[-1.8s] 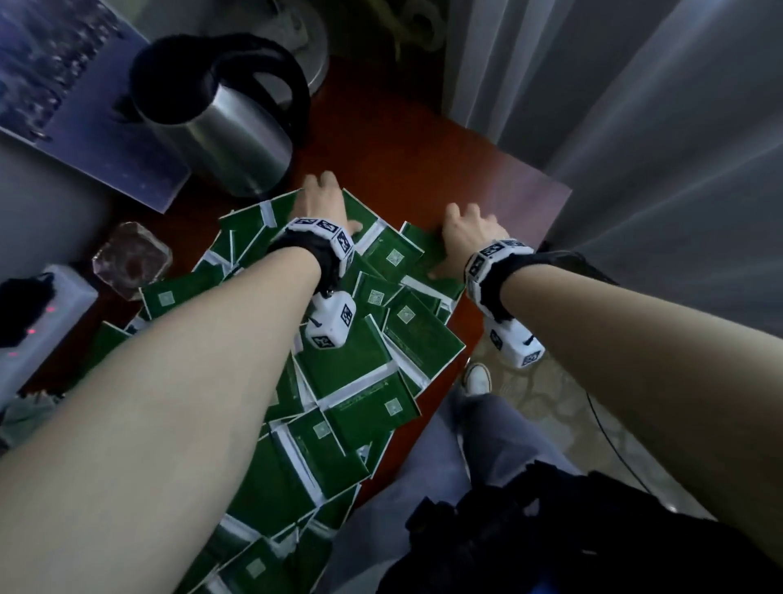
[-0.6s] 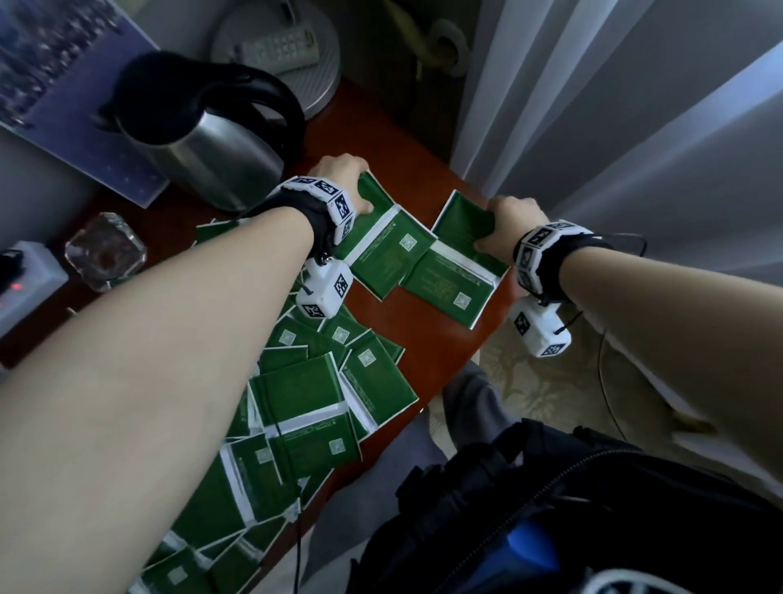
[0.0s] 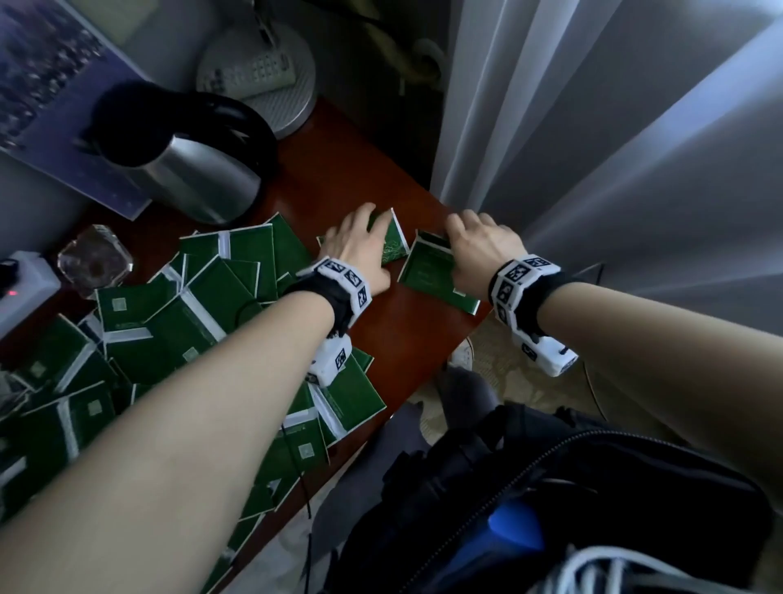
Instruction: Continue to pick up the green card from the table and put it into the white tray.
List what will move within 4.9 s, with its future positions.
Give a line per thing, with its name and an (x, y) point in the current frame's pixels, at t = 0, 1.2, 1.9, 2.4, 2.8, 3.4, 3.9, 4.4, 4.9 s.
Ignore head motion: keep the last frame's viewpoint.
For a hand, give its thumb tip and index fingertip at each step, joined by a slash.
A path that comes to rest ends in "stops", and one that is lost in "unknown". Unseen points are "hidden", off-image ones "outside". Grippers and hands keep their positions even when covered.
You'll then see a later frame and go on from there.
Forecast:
green card: (373, 242) (363, 272) (152, 443) outside outside outside outside outside outside
green card: (440, 272) (436, 273) (272, 402) outside outside outside outside outside outside
left hand: (379, 273)/(385, 213) (361, 282)/(383, 272) (172, 442)/(183, 386) outside outside outside outside outside outside
right hand: (458, 266)/(455, 234) (451, 289)/(436, 241) (316, 412)/(256, 364) outside outside outside outside outside outside

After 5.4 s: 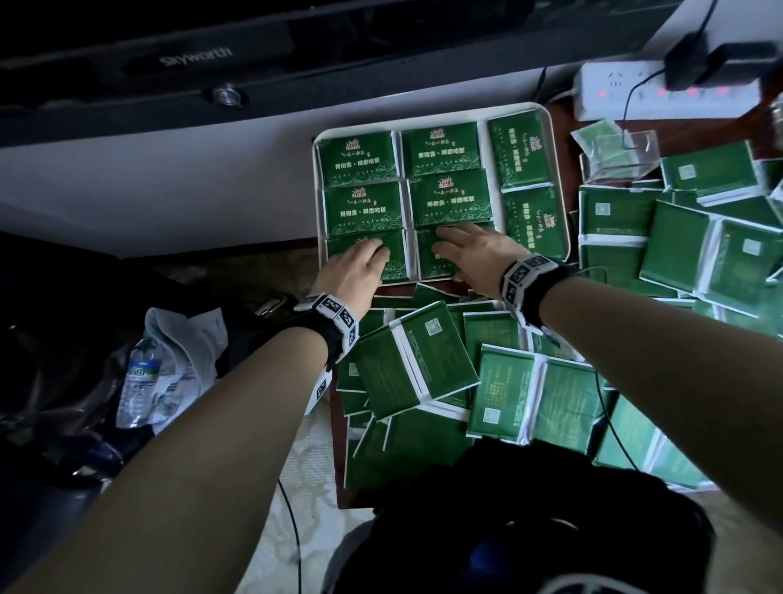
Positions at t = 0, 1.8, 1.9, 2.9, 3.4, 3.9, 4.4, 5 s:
green card: (451, 251) (471, 253) stops
left hand: (368, 282)/(379, 249) outside outside outside outside outside outside outside

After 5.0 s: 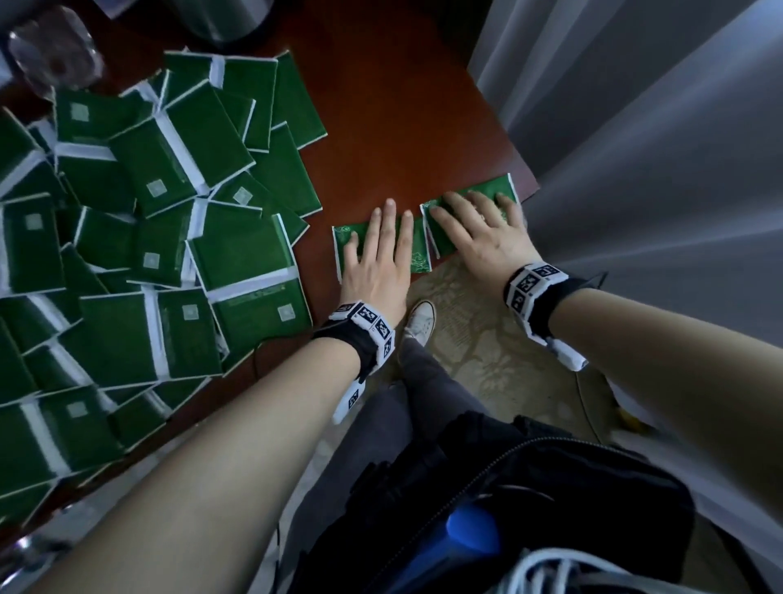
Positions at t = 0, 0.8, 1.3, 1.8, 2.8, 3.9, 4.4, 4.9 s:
green card: (382, 249) (55, 318) outside outside outside outside outside outside
green card: (471, 214) (153, 298) outside outside outside outside outside outside
left hand: (399, 278)/(404, 212) (22, 365)/(49, 323) outside outside outside outside outside outside
right hand: (466, 257)/(441, 207) (218, 268)/(174, 239) outside outside outside outside outside outside

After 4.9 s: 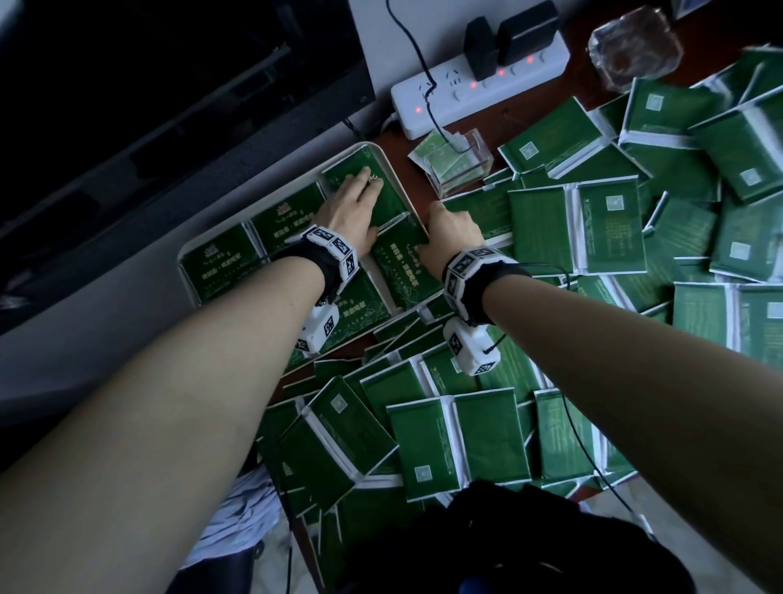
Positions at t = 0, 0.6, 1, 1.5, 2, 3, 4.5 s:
green card: (732, 325) (732, 325) (732, 325) (732, 325) (732, 325) (762, 281) outside
left hand: (368, 226)/(374, 181) (373, 225)/(373, 175) (483, 234)/(486, 227) outside/(773, 284) outside outside outside
right hand: (429, 247)/(435, 222) (431, 244)/(438, 222) (567, 249)/(555, 247) outside outside outside outside

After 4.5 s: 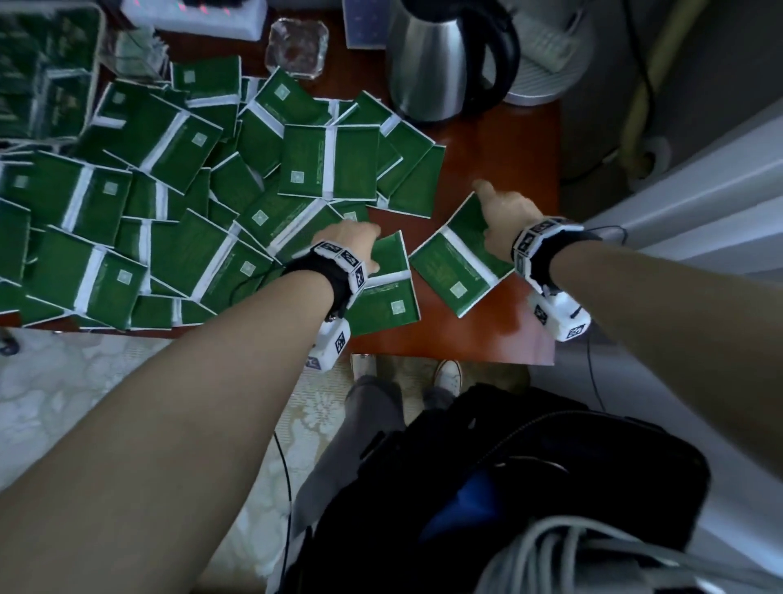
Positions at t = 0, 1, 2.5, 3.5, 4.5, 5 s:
green card: (382, 283) (393, 347) outside outside outside outside
green card: (465, 255) (481, 333) (60, 181) outside outside (3, 30)
left hand: (373, 265)/(370, 236) (383, 369)/(419, 325) outside outside outside outside
right hand: (497, 233)/(479, 182) (471, 374)/(454, 321) (58, 173)/(73, 158) outside outside (4, 49)/outside

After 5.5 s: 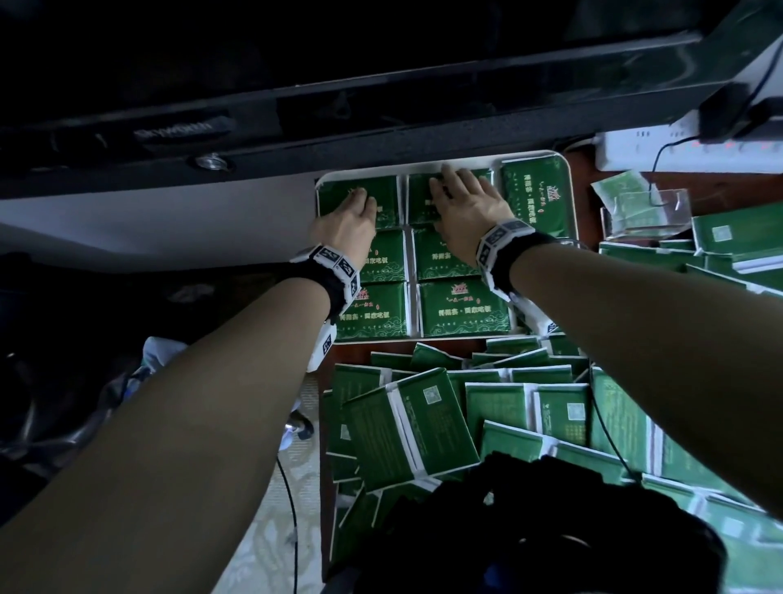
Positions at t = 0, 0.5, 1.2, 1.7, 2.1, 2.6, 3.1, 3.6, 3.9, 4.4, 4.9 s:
left hand: (357, 227)/(366, 192) (415, 270)/(426, 236) unknown
right hand: (442, 219)/(436, 174) (490, 253)/(477, 231) unknown

